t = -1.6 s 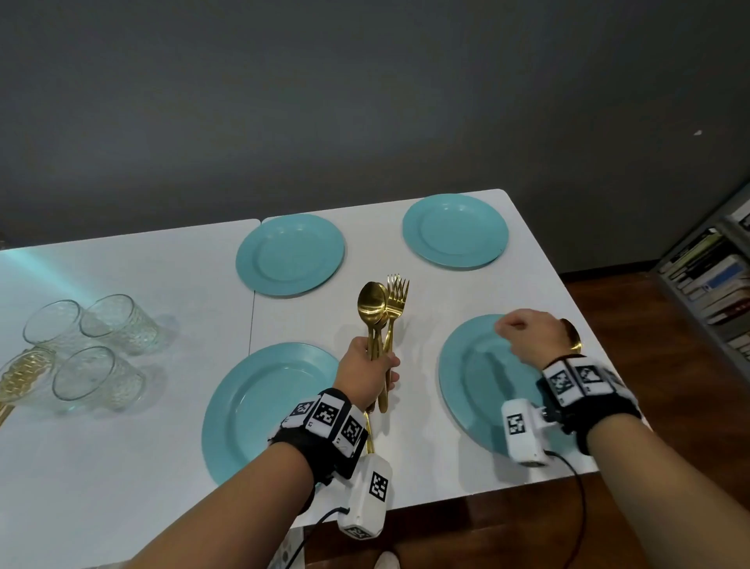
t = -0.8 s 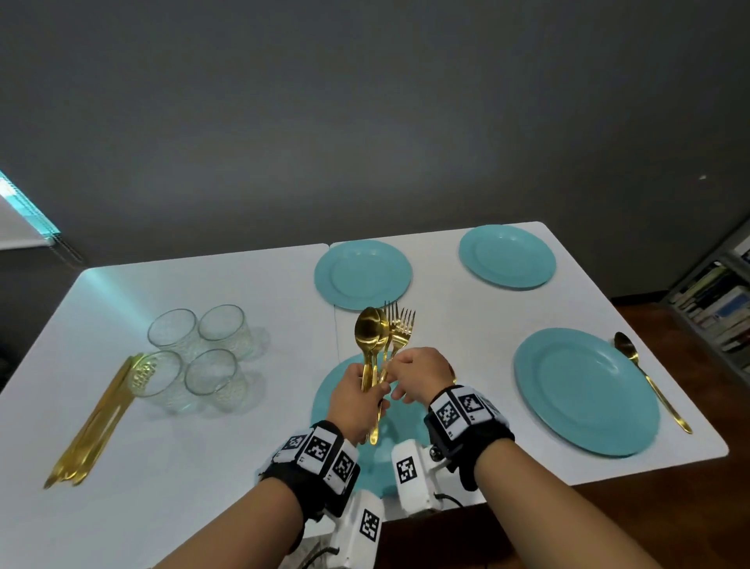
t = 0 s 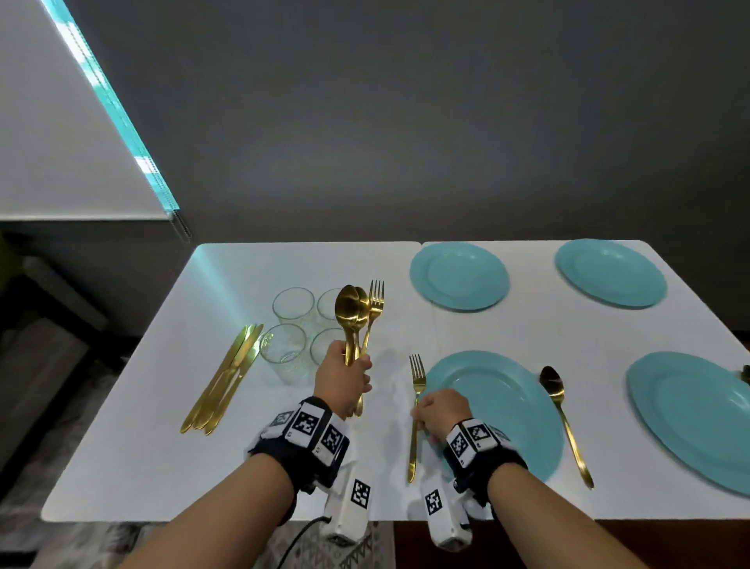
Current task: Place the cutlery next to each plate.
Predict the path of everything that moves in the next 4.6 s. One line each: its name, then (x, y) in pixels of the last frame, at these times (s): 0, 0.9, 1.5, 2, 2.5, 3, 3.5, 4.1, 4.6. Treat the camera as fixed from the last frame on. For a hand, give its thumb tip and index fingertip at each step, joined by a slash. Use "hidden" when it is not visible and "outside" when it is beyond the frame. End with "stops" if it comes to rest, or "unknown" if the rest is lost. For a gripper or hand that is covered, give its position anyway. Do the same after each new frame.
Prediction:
bunch of gold spoons and forks: (355, 328) (354, 338) (357, 337) (426, 336) (508, 338) (542, 346) (552, 341) (533, 321) (550, 297)
gold fork: hidden hidden hidden (451, 326) (639, 402) (666, 412) (675, 408) (741, 359) (741, 359)
left hand: (363, 353)/(359, 349) (359, 360)/(357, 357) (362, 360)/(360, 357) (429, 365)/(429, 363) (514, 361)/(513, 360) (553, 365)/(549, 364) (560, 363)/(557, 361) (538, 339)/(546, 347) (555, 308)/(556, 312)
right hand: (413, 410)/(413, 421) (417, 414)/(414, 423) (401, 390)/(406, 404) (431, 351)/(438, 351) (602, 405)/(600, 408) (637, 423)/(633, 430) (652, 427)/(647, 429) (556, 339)/(541, 331) (574, 321)/(558, 330)

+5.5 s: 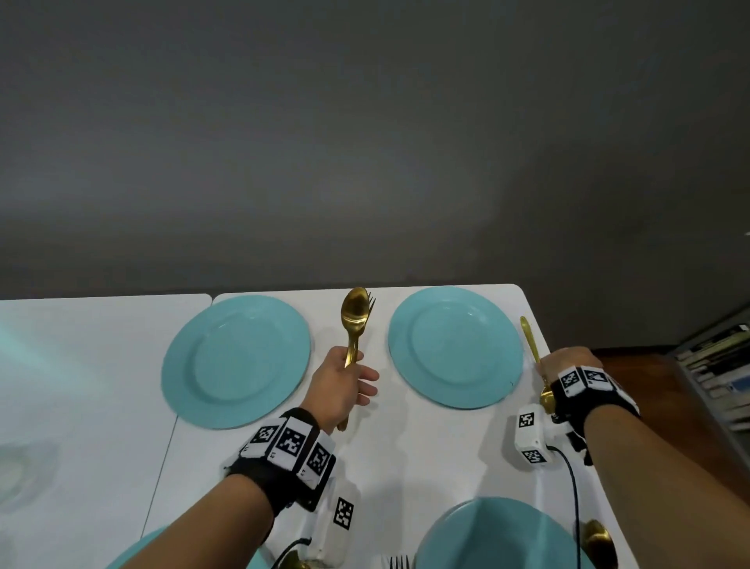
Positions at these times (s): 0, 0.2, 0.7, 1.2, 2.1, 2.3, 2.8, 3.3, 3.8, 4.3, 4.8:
bunch of gold spoons and forks: (353, 340) (355, 335) (353, 334) (351, 339) (250, 334) (253, 332) (242, 344) (247, 344) hidden hidden hidden
gold spoon: (538, 361) (530, 357) (524, 342) stops
gold fork: hidden hidden hidden (361, 341) (372, 362) (369, 360) (373, 333) (376, 324) (377, 335) stops
gold spoon: hidden hidden hidden hidden hidden hidden hidden hidden (236, 358) (248, 429) (328, 362)
gold fork: hidden hidden hidden hidden hidden hidden hidden hidden (205, 380) (141, 398) (175, 344)
left hand: (355, 361)/(361, 355) (356, 355)/(363, 350) (356, 355)/(362, 351) (354, 359)/(354, 353) (251, 343)/(260, 347) (254, 343)/(261, 346) (243, 352)/(250, 359) (247, 358)/(253, 361) (225, 393)/(224, 396) (147, 402)/(149, 410) (178, 348)/(180, 354)
right hand: (541, 372)/(554, 378) (529, 363)/(548, 370) (521, 344)/(545, 353) (508, 310)/(513, 318) (364, 360)/(380, 360) (361, 361)/(377, 364) (380, 340)/(382, 343) (378, 334)/(379, 337) (224, 382)/(218, 380) (261, 427)/(264, 425) (326, 365)/(338, 381)

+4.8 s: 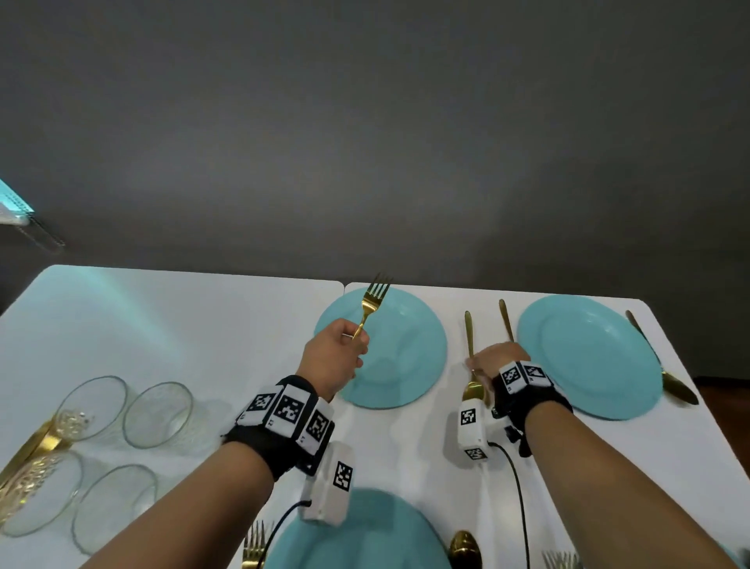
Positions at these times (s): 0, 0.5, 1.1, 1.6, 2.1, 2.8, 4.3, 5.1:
gold spoon: (471, 358) (451, 341) stops
gold fork: (361, 326) (361, 331) (361, 336) (364, 384) (345, 364) (341, 342) (341, 327) (341, 311)
bunch of gold knives: (28, 467) (28, 467) (28, 467) (28, 467) (28, 467) (28, 467) hidden (34, 484)
left hand: (363, 330)/(366, 335) (364, 329)/(368, 332) (355, 349)/(362, 342) (333, 405)/(333, 367) (181, 346)/(183, 326) (180, 313)/(186, 302) (77, 334)/(86, 320) outside
right hand: (464, 361)/(478, 377) (447, 340)/(467, 349) (431, 309)/(430, 310) (343, 396)/(336, 397) (282, 386)/(298, 395) (294, 337)/(302, 340) (268, 319)/(281, 322) (235, 410)/(257, 407)

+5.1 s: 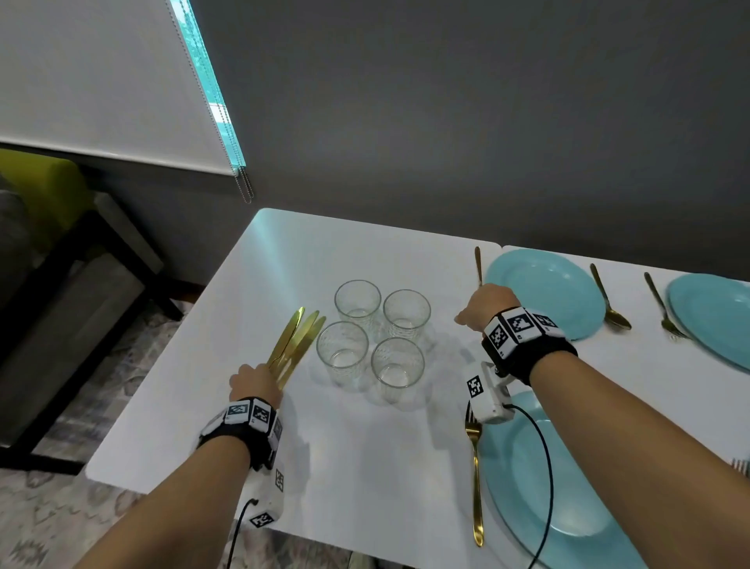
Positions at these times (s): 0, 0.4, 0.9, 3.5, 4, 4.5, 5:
bunch of gold knives: (285, 358) (285, 359) (282, 355) (401, 204) (400, 207) (400, 211) (424, 223)
left hand: (269, 387)/(261, 381) (268, 392)/(259, 385) (275, 389)/(265, 389) (407, 215)/(409, 212) (408, 219)/(409, 215) (406, 222)/(408, 218) (431, 228)/(449, 227)
right hand: (464, 314)/(478, 315) (462, 315)/(476, 315) (446, 318)/(460, 322) unknown

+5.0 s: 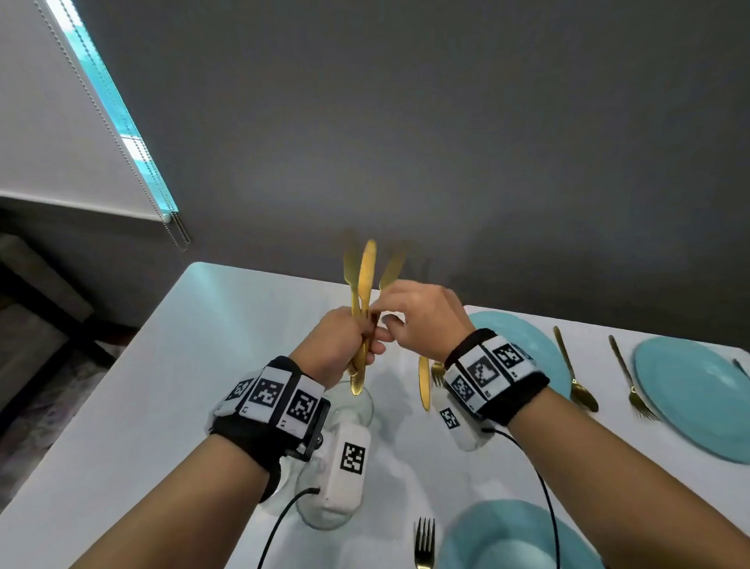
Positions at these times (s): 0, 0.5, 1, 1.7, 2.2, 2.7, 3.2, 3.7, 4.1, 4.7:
bunch of gold knives: (363, 311) (438, 378) (523, 332) (557, 330) (554, 324) (537, 324) (539, 324) (539, 330) (540, 333) (618, 401)
gold knife: hidden (470, 360) (599, 367) (590, 400) (586, 384) (586, 365) (590, 365) (589, 364) (586, 357) (586, 357)
left hand: (368, 323)/(388, 326) (442, 389)/(467, 407) (530, 355)/(536, 348) (564, 346)/(567, 340) (561, 340)/(563, 333) (544, 337)/(545, 332) (546, 338)/(548, 333) (546, 343)/(548, 338) (546, 347)/(548, 341) (620, 421)/(636, 412)
right hand: (387, 317)/(371, 313) (480, 399)/(476, 408) (640, 365)/(635, 367) (626, 400)/(632, 406) (621, 382)/(623, 384) (619, 358)/(620, 364) (624, 358)/(623, 366) (623, 359)/(623, 367) (620, 357)/(624, 360) (663, 406)/(655, 413)

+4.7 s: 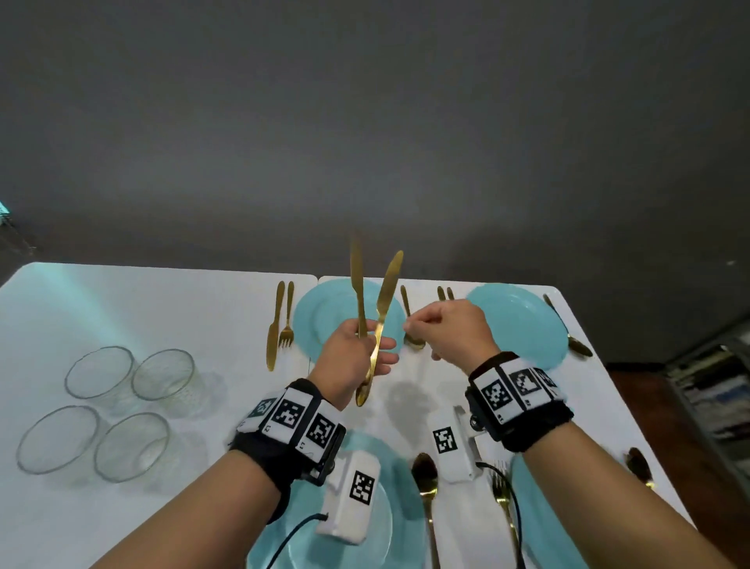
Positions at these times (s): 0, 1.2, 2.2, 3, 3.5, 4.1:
gold knife: hidden (499, 510) (486, 523) (493, 524) (481, 525) (481, 525)
gold knife: hidden (420, 432) (410, 447) (410, 450) (434, 470) (344, 469)
left hand: (373, 335)/(383, 326) (422, 502)/(437, 485) (414, 510)/(425, 496) (413, 513)/(426, 499) (431, 509)/(453, 514) (348, 504)/(372, 522)
right hand: (406, 318)/(407, 326) (500, 518)/(498, 511) (496, 525)/(498, 528) (498, 530)/(503, 534) (457, 476)/(453, 481) (341, 482)/(346, 493)

